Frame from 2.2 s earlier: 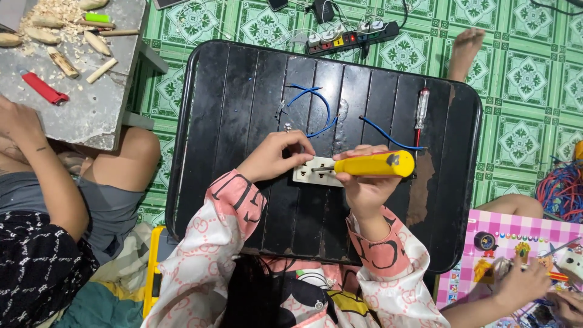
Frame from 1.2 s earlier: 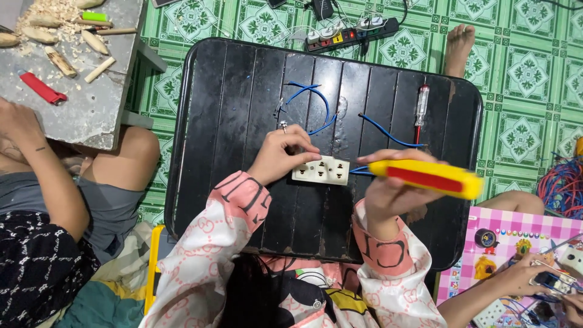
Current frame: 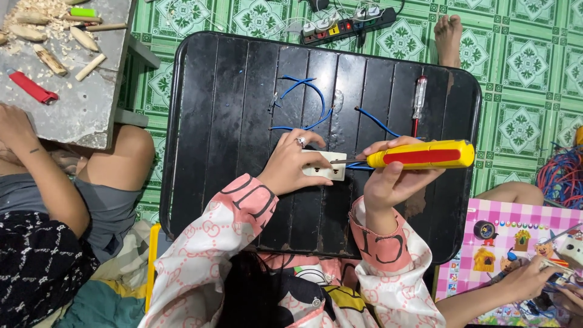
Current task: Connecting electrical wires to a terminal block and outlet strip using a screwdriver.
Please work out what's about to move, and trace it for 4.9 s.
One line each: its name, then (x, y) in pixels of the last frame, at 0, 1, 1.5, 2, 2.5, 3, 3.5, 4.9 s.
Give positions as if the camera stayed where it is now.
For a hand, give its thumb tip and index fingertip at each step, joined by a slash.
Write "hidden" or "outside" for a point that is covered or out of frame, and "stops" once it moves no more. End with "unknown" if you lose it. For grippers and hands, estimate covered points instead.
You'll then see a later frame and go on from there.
yellow and red screwdriver: (410, 157) (387, 166) (379, 152) (377, 154) (385, 158) (377, 179) (402, 148) (394, 162)
white outlet strip: (322, 165) (322, 166) (328, 171) (330, 170) (327, 169) (322, 167) (321, 167) (325, 147)
left hand: (331, 181)/(325, 164) (334, 178)/(328, 159) (334, 165)/(333, 163) (331, 163)/(336, 161) (320, 152)/(336, 144) (306, 144)/(324, 147) (306, 143)/(322, 148) (318, 133)/(329, 140)
right hand: (401, 161)/(439, 141) (361, 174)/(410, 154) (358, 167)/(370, 133) (371, 171)/(380, 129) (365, 169)/(374, 139) (341, 178)/(361, 147) (390, 170)/(387, 134) (378, 178)/(392, 149)

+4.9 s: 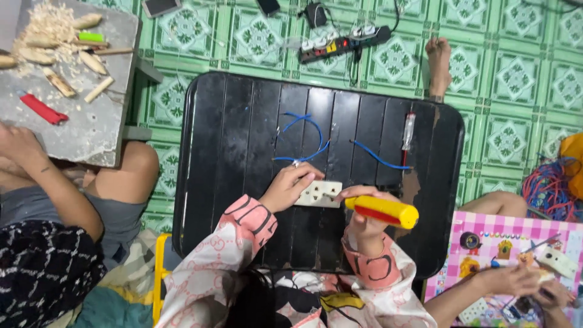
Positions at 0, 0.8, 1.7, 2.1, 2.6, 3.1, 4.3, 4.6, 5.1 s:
yellow and red screwdriver: (375, 209) (370, 214) (357, 194) (350, 214) (369, 213) (374, 213) (361, 216) (361, 217) (362, 225)
white outlet strip: (317, 193) (312, 206) (318, 212) stops
left hand: (312, 174)/(322, 178) (315, 172)/(320, 176) (320, 183)/(323, 179) (314, 171)/(320, 177) (289, 152)/(293, 167) (264, 173)/(272, 173) (277, 163)/(283, 164) (278, 162)/(284, 159) (279, 162)/(285, 158)
right hand: (361, 223)/(374, 196) (362, 232)/(361, 195) (342, 206)/(349, 174) (355, 235)/(352, 201) (386, 222)/(388, 190) (372, 223)/(389, 186) (354, 226)/(373, 199) (349, 229)/(370, 202) (358, 236)/(369, 212)

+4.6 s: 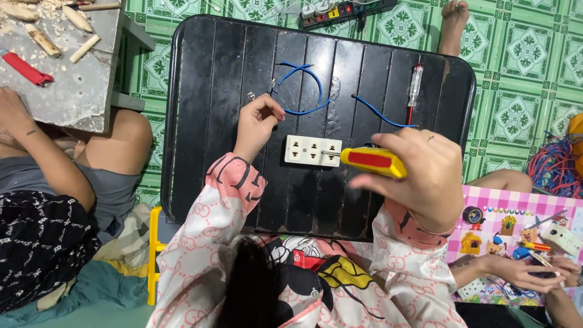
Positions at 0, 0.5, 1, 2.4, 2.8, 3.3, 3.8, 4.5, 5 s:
yellow and red screwdriver: (366, 160) (370, 169) (374, 163) (484, 230) (482, 200) (419, 86) (359, 104) (350, 109) (350, 109)
white outlet strip: (312, 150) (312, 150) (312, 150) (278, 143) (233, 123) (222, 115) stops
black terminal block: hidden hidden hidden (349, 161) (349, 161) (307, 138) (304, 139) (311, 138) (306, 130)
short blue wire: (302, 113) (302, 113) (302, 113) (302, 113) (302, 113) (302, 113) (302, 113) (297, 116) (346, 124)
left hand: (275, 121)/(281, 116) (276, 121)/(283, 114) (275, 122)/(282, 115) (264, 157)/(276, 128) (211, 129)/(227, 108) (310, 133)/(308, 118) (313, 152)/(305, 131) (316, 153)/(306, 129) (317, 143)/(308, 121)
right hand: (353, 177)/(377, 141) (363, 183)/(376, 149) (351, 174)/(387, 134) (495, 255)/(501, 215) (510, 202)/(563, 189) (427, 100)/(433, 106) (358, 119)/(366, 123) (312, 109)/(313, 108) (360, 121)/(354, 118)

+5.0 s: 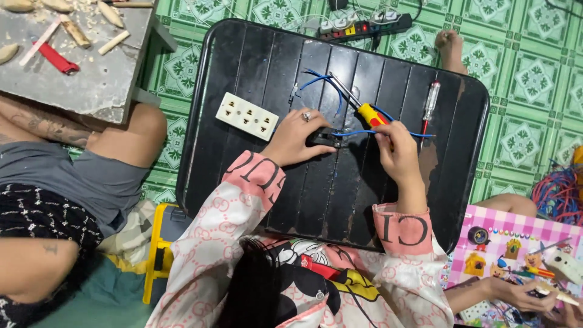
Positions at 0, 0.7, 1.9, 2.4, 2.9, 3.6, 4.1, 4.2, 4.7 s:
short blue wire: (372, 132) (380, 130) (382, 134) (384, 135) (381, 138) (371, 138) (350, 142) (348, 141) (374, 157)
right hand: (378, 133)/(372, 129) (381, 128)/(383, 129) (379, 133)/(384, 133) (384, 130)/(383, 133) (378, 131)/(379, 137) (368, 134)/(367, 134) (346, 142)/(344, 140) (344, 143)/(342, 141) (348, 145)/(349, 140)

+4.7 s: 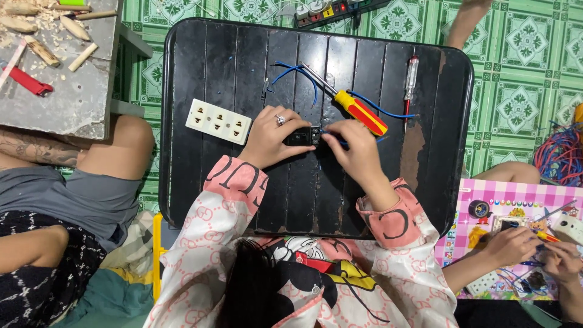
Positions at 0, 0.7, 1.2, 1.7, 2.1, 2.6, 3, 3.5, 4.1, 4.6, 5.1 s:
black terminal block: (303, 137) (306, 141) (304, 128) stops
short blue wire: (347, 146) (355, 123) stops
short blue wire: (381, 110) (381, 107) (390, 133) (354, 133) (352, 134) (415, 110) (403, 106) (357, 128) stops
left hand: (315, 145)/(309, 125) (318, 152)/(313, 131) (315, 138)/(309, 117) stops
right hand: (328, 133)/(328, 128) (388, 110)/(390, 111) (387, 131)/(381, 120) (367, 140)/(357, 134) (368, 140)/(357, 133) (402, 119)/(402, 114) (392, 117)/(390, 111) (359, 130)/(356, 128) (368, 131)/(362, 127) stops

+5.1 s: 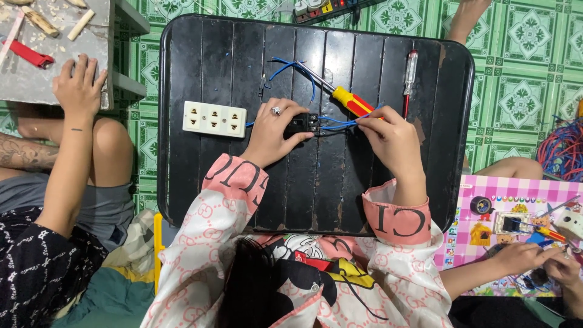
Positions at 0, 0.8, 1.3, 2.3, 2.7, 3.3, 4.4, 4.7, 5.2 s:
yellow and red screwdriver: (350, 101) (350, 101) (350, 101) (350, 101) (350, 101) (352, 101) (365, 122) (351, 114) (346, 114)
black terminal block: (302, 123) (302, 123) (301, 125) (304, 129) (301, 133) stops
short blue wire: (357, 124) (340, 129) (322, 131) (363, 129) (328, 143) (349, 151) stops
left hand: (312, 134)/(307, 111) (312, 133)/(307, 111) (311, 134)/(308, 112) (315, 140)/(311, 118) (312, 146)/(309, 124) (314, 147)/(311, 125) stops
right hand: (364, 127)/(359, 123) (344, 129)/(341, 126) (325, 129)/(323, 129) (325, 133)/(324, 134) (335, 135)/(336, 132) (364, 127)/(372, 106) (390, 122)/(399, 89) (365, 114)/(371, 81) (361, 114)/(368, 80)

